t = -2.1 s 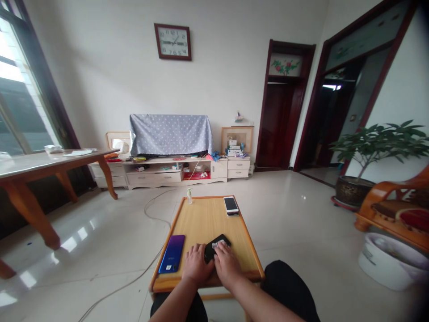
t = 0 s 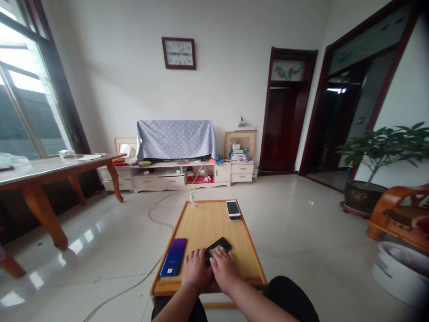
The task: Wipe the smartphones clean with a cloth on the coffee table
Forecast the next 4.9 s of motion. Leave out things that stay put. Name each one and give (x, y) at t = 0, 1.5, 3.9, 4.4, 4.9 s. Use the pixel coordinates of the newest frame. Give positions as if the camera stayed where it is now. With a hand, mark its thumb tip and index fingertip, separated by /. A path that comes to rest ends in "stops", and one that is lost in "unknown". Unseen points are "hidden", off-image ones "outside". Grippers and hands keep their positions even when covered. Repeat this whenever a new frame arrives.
black smartphone: (218, 250) (218, 250) hidden (210, 229) (211, 228)
small white wiping cloth: (216, 250) (216, 249) hidden (209, 228) (209, 230)

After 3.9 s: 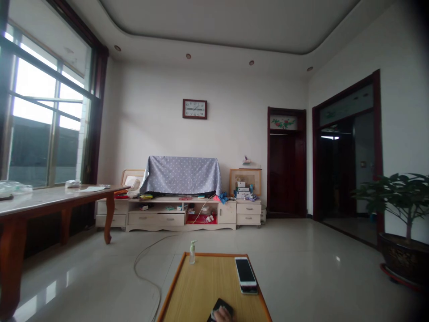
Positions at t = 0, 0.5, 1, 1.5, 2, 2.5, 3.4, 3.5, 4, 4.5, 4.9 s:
small white wiping cloth: hidden (217, 313) (216, 316) (221, 319) (219, 313) (219, 312) (216, 303) (215, 302) (213, 299) (217, 299) (217, 304)

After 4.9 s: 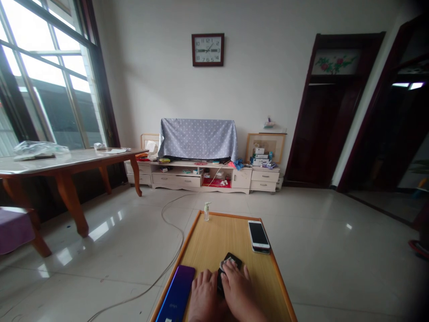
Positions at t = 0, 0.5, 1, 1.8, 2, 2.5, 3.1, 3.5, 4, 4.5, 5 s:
small white wiping cloth: (227, 264) (225, 268) (228, 260) (231, 271) (234, 261) (233, 265) (231, 267) (228, 273) (227, 270) (226, 257) (227, 255)
right hand: (225, 276)/(222, 265) (223, 280)/(219, 268) (226, 271)/(223, 260) (229, 284)/(226, 270) (233, 273)/(230, 262) (231, 276)/(228, 266) (229, 276)/(224, 267) (226, 285)/(221, 272) (225, 282)/(221, 270) (226, 268)/(221, 257) (229, 267)/(223, 256)

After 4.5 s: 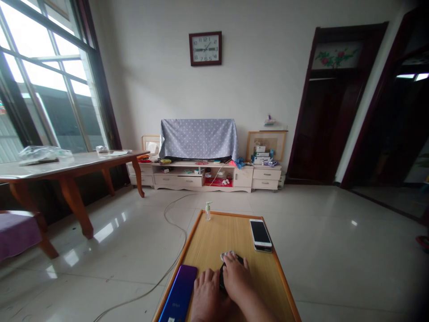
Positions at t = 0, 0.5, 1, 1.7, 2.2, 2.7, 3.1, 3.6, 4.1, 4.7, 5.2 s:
small white wiping cloth: (227, 256) (229, 254) (233, 257) (235, 263) (235, 262) (233, 270) (231, 274) (228, 273) (232, 265) (234, 266) (237, 264)
left hand: (229, 293)/(223, 275) (230, 293)/(222, 275) (230, 293)/(223, 276) (230, 292)/(223, 275) (231, 290)/(223, 275) (228, 286)/(222, 271) (222, 289)/(220, 269) (220, 285)/(221, 271) (226, 285)/(222, 271) stops
right hand: (227, 267)/(222, 256) (230, 266)/(224, 255) (233, 269)/(228, 256) (232, 273)/(229, 264) (232, 268)/(228, 263) (231, 279)/(226, 272) (225, 287)/(222, 276) (224, 286)/(216, 281) (227, 275)/(224, 268) (229, 275)/(225, 269) (232, 274)/(227, 268)

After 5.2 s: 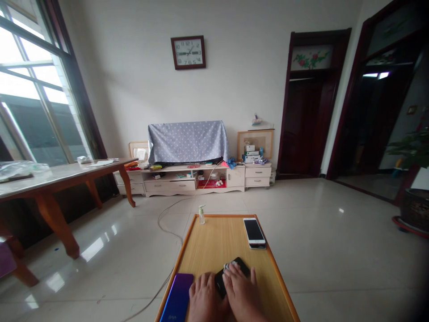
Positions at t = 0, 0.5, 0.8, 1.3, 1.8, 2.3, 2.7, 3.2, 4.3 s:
small white wiping cloth: (231, 267) (231, 268) (225, 281) (226, 283) (231, 282) (228, 280) (237, 270) (238, 268) (238, 263)
right hand: (226, 277)/(222, 271) (227, 278)/(222, 273) (222, 291)/(215, 287) (223, 293)/(218, 289) (229, 290)/(224, 283) (226, 287)/(222, 281) (233, 280)/(229, 275) (234, 278)/(230, 273) (234, 273)/(231, 268)

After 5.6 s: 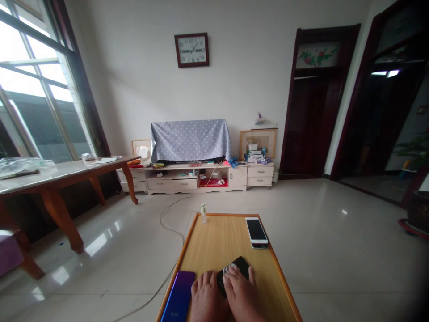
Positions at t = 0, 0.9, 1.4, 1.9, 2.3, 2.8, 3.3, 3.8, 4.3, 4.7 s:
small white wiping cloth: (229, 269) (235, 261) (231, 261) (234, 258) (225, 267) (227, 267) (232, 266) (240, 262) (236, 266) (226, 271)
right hand: (227, 276)/(222, 273) (231, 267)/(227, 264) (229, 269)/(224, 265) (233, 263)/(228, 260) (224, 277)/(218, 271) (225, 277)/(220, 272) (229, 274)/(224, 270) (237, 270)/(233, 265) (235, 273)/(230, 270) (223, 283)/(218, 277)

